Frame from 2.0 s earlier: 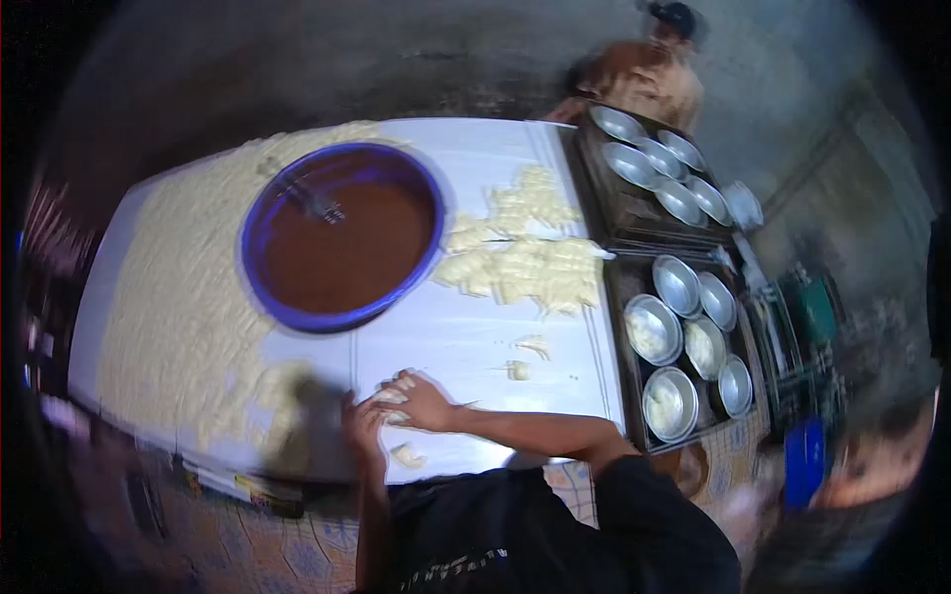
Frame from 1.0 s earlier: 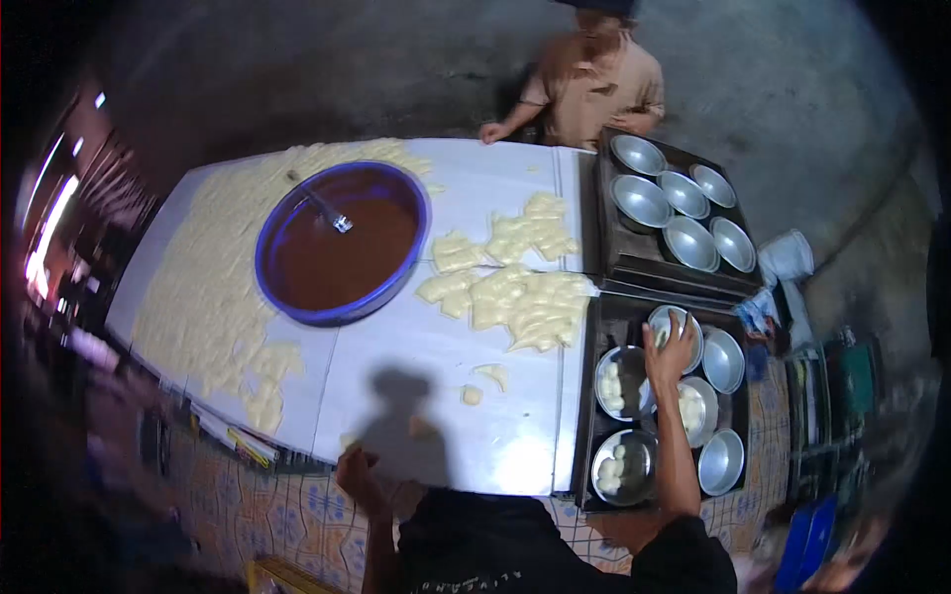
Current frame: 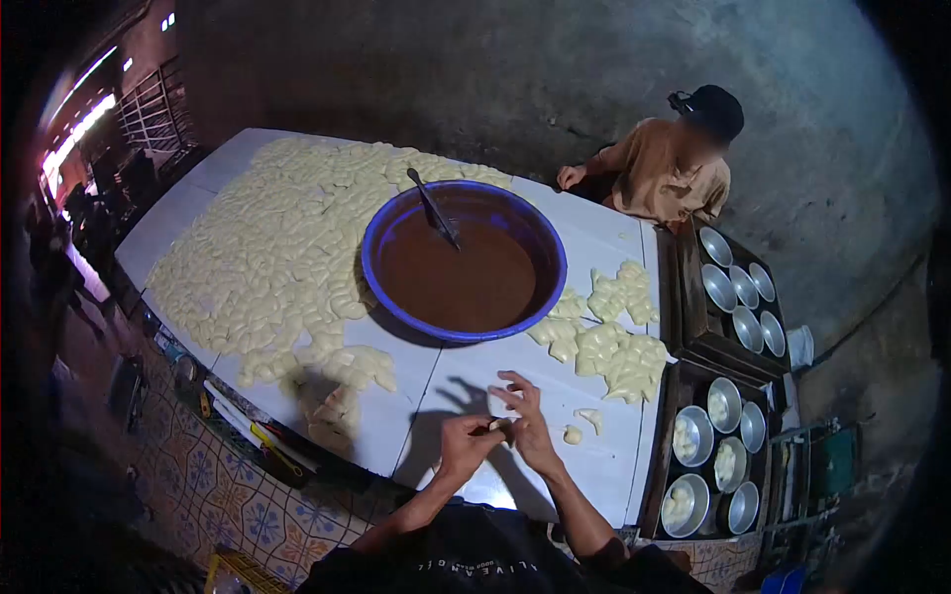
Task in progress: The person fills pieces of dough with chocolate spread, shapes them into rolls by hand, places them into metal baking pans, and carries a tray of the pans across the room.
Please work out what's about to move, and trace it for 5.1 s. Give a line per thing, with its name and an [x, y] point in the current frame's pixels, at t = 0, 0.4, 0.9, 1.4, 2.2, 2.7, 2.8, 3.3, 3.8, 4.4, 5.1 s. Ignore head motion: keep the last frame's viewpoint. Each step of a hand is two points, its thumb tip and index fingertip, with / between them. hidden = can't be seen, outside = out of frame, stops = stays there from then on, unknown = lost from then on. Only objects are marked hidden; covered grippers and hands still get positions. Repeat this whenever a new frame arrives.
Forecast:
dough piece: [498, 425] [488, 300] [496, 370] [500, 416] [487, 432] stops
dough piece: [572, 435] [572, 435] [572, 435] [572, 435] [572, 435] [559, 432] [543, 413] [512, 416] [483, 287] [502, 386] [499, 426]
left hand: [494, 419]/[497, 412] [491, 281]/[489, 288] [474, 316]/[498, 338] [494, 421]/[494, 403] [472, 430]/[460, 393] [483, 426]/[488, 415] [506, 428]/[507, 410] [501, 414]/[505, 407] [505, 276]/[490, 295] [478, 366]/[494, 372] [500, 425]/[493, 424]
right hand: [513, 408]/[492, 393] [540, 376]/[531, 345] [515, 377]/[501, 369] [507, 414]/[508, 405] [485, 436]/[481, 415] [555, 428]/[558, 415] [544, 417]/[547, 398] [506, 411]/[492, 402] [540, 401]/[533, 361] [511, 396]/[505, 388] [502, 427]/[500, 414]

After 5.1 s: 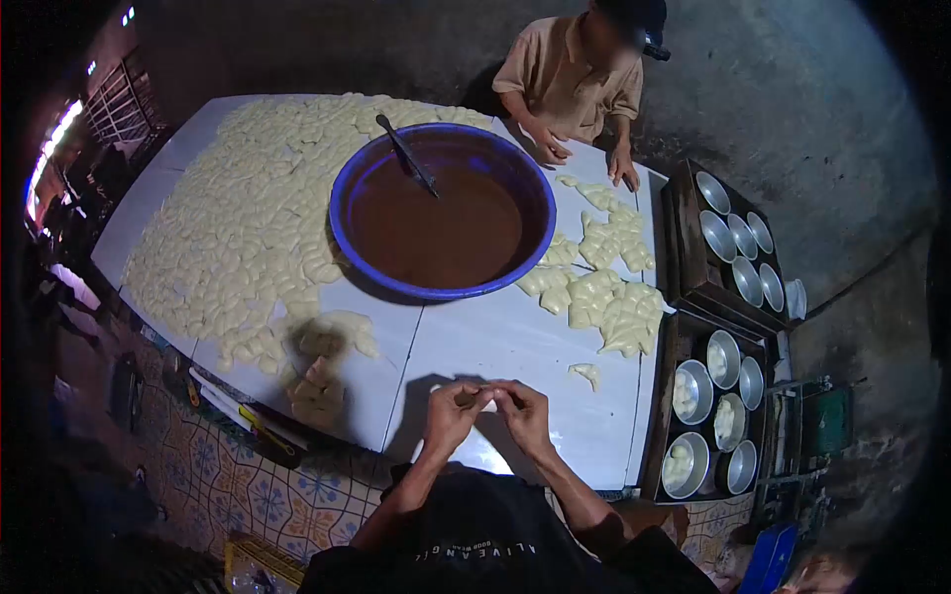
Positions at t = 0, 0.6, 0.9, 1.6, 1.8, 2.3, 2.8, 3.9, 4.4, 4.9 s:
dough piece: [585, 374] [585, 374] [583, 377] [497, 366] [512, 372] [465, 248] [487, 344] [486, 366] stops
dough piece: [441, 442] [441, 442] [441, 442] [441, 442] [441, 442] [441, 442] [441, 442] [441, 442] [422, 428] [464, 378]
left hand: [490, 392]/[482, 390] [422, 375]/[419, 362] [465, 380]/[468, 371] [494, 366]/[490, 361] [500, 374]/[505, 364] [483, 233]/[465, 246] [448, 302]/[483, 314] [447, 370]/[437, 343] [337, 377]/[344, 370] [474, 383]/[466, 370]
right hand: [492, 393]/[489, 378] [543, 370]/[537, 345] [582, 389]/[581, 371] [506, 358]/[495, 337] [505, 377]/[481, 355] [531, 356]/[525, 315] [511, 344]/[496, 343] [488, 368]/[478, 344] [435, 454]/[420, 445] [470, 372]/[464, 361]

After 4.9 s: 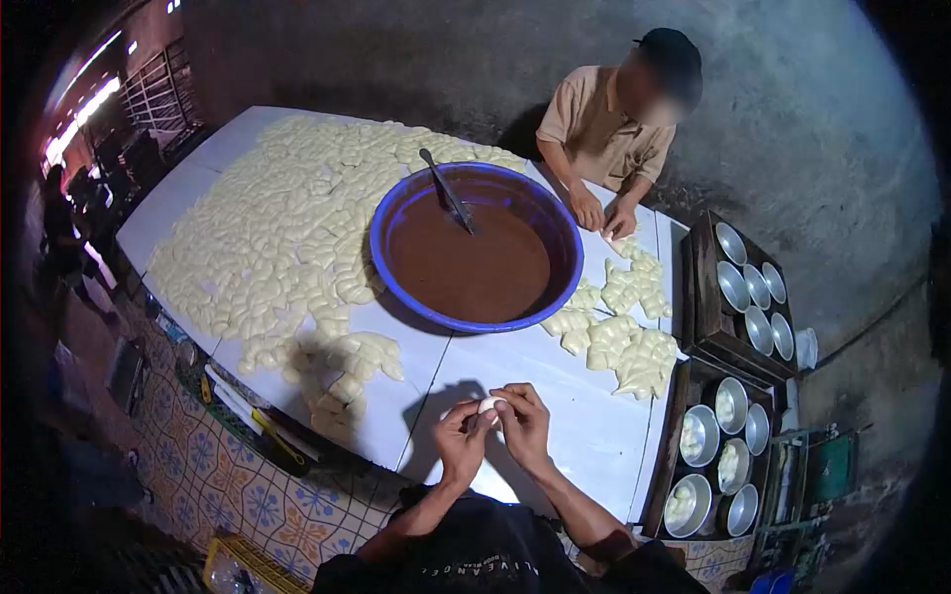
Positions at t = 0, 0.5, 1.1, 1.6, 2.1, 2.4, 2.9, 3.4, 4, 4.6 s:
dough piece: [490, 405] [543, 356] [519, 365] [516, 409] [515, 425] [527, 422] stops
dough piece: hidden hidden hidden hidden hidden hidden [393, 363] [575, 377] [569, 392] [569, 392]
dough piece: hidden hidden hidden hidden hidden hidden hidden hidden [377, 357] [590, 412]
left hand: [499, 411]/[491, 399] [456, 315]/[537, 337] [493, 302]/[525, 337] [511, 414]/[515, 398] [519, 430]/[512, 412] [465, 404]/[454, 377] [355, 377]/[351, 363] [368, 354]/[365, 335] [400, 388]/[394, 370] [386, 385]/[377, 366]
right hand: [496, 401]/[490, 390] [565, 391]/[528, 346] [543, 369]/[520, 357] [526, 406]/[525, 392] [516, 431]/[522, 401] [525, 426]/[530, 409] [400, 348]/[384, 323] [584, 362]/[573, 366] [387, 352]/[377, 336] [593, 407]/[596, 394]

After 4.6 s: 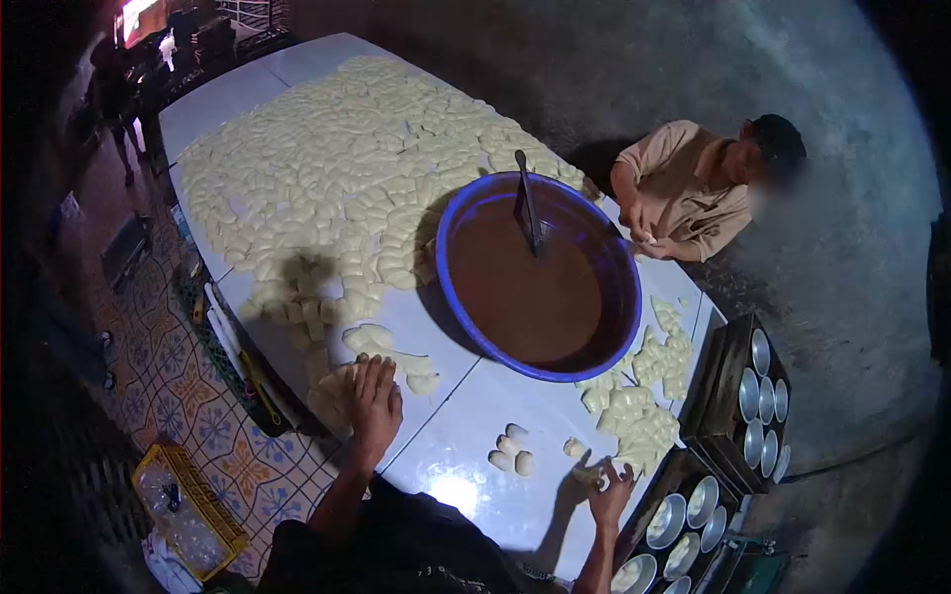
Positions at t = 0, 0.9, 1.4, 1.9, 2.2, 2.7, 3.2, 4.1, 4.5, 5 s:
dough piece: [588, 475] [587, 495] stops
dough piece: [422, 382] [538, 395] stops
dough piece: hidden [403, 399] [411, 442] [416, 434] stops
dough piece: hidden [418, 383] [452, 392] [468, 391] stops
dough piece: hidden [368, 348] [368, 348] [375, 348] [426, 360] [580, 478] stops
dough piece: hidden hidden [351, 383] [359, 367] [363, 357] [424, 368] [466, 426] [527, 458] [530, 470] [569, 337]
left hand: [403, 390]/[401, 367] [416, 419]/[414, 414] [434, 458]/[428, 452] [358, 369]/[348, 346] [365, 355]/[360, 332] [422, 349]/[429, 346] [419, 373]/[435, 364] [509, 454]/[513, 424] [515, 462]/[518, 457] [590, 314]/[566, 324]
right hand: [591, 471]/[598, 459] [536, 416]/[547, 398] [457, 387]/[453, 380] [396, 349]/[391, 325] [430, 358]/[427, 346] [584, 478]/[597, 461] [536, 470]/[529, 462] [521, 463]/[537, 440] [542, 473]/[534, 443] [591, 469]/[587, 419]

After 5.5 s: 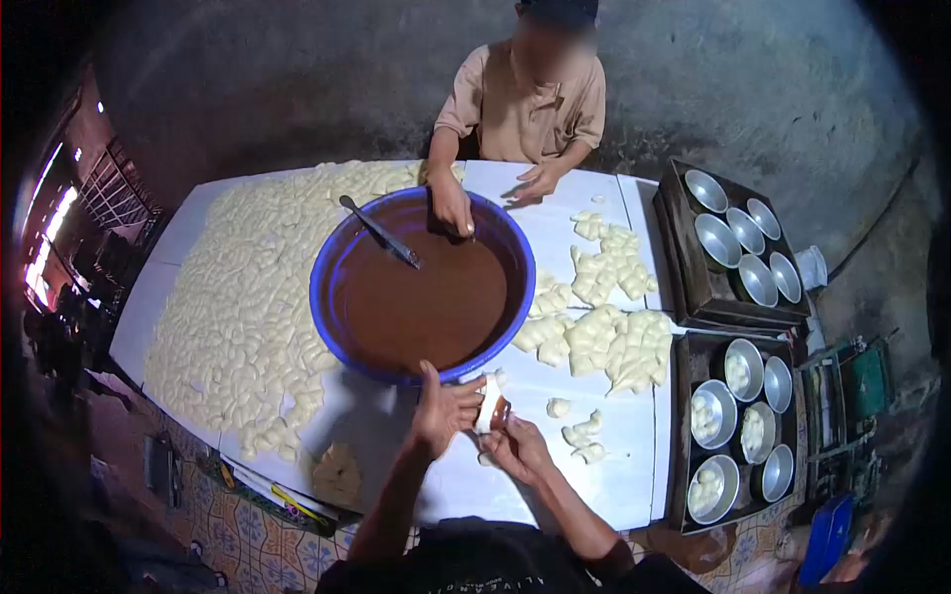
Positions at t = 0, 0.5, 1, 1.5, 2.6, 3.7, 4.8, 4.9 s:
dough piece: [515, 449] [515, 449] [515, 449] [515, 449] hidden hidden hidden [496, 451]
dough piece: [559, 407] [559, 407] [559, 407] [557, 406] [503, 393] [498, 443] [502, 431] [519, 436]
dough piece: [489, 404] [496, 454] [497, 485] [502, 428] [502, 428] hidden hidden [497, 429]
left hand: [423, 357]/[483, 375] [491, 456]/[495, 447] [491, 472]/[481, 448] [478, 450]/[458, 432] [418, 374]/[483, 371] [487, 458]/[486, 438] [453, 432]/[446, 418] [452, 431]/[449, 417]
right hand: [508, 413]/[490, 402] [502, 453]/[499, 437] [502, 474]/[488, 453] [540, 420]/[536, 404] [528, 450]/[508, 387] [496, 446]/[493, 438] [497, 468]/[472, 431] [484, 465]/[469, 436]

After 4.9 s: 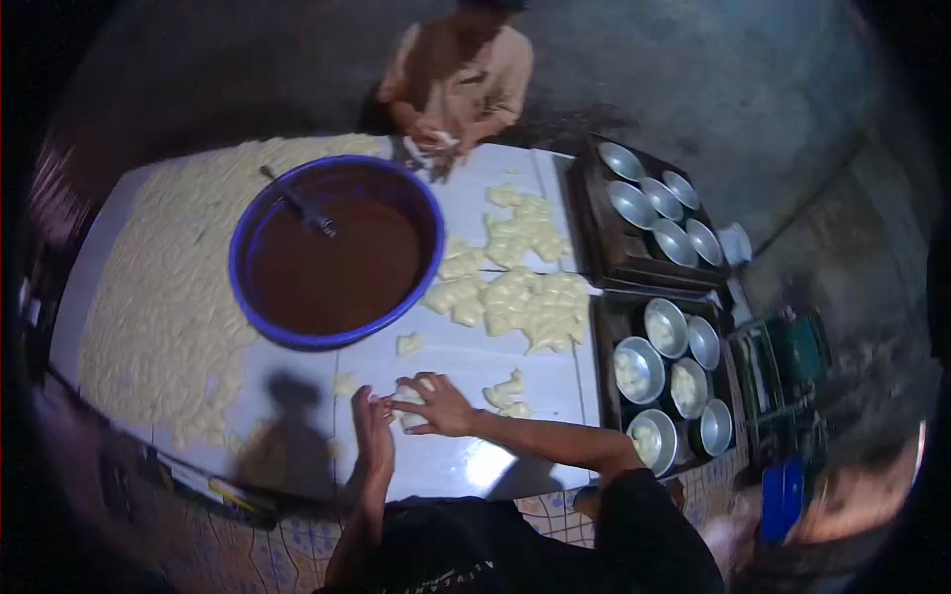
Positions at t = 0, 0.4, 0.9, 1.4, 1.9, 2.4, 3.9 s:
dough piece: [410, 420] [561, 413] [707, 422] [713, 440] stops
dough piece: [404, 407] [566, 404] [706, 416] [708, 435] stops
dough piece: [406, 394] [572, 399] [711, 414] [711, 427] stops
dough piece: [422, 414] [577, 420] [715, 427] [715, 445] stops
dough piece: [441, 399] [610, 412] [720, 420] hidden hidden hidden hidden
dough piece: [333, 448] [333, 448] [351, 446] [501, 434] [415, 445] [358, 266] [408, 444]
dough piece: [421, 391] [572, 411] [710, 422] hidden hidden hidden hidden
left hand: [375, 394]/[371, 381] [357, 407]/[326, 396] [337, 421]/[344, 407] [449, 403]/[464, 361] [420, 425]/[423, 418] [374, 253]/[367, 266] [401, 440]/[391, 408]
right hand: [411, 429]/[393, 398] [581, 409]/[572, 384] [707, 418]/[724, 413] [482, 422]/[478, 399] [435, 419]/[417, 398] [466, 377]/[446, 335] [414, 443]/[397, 416]

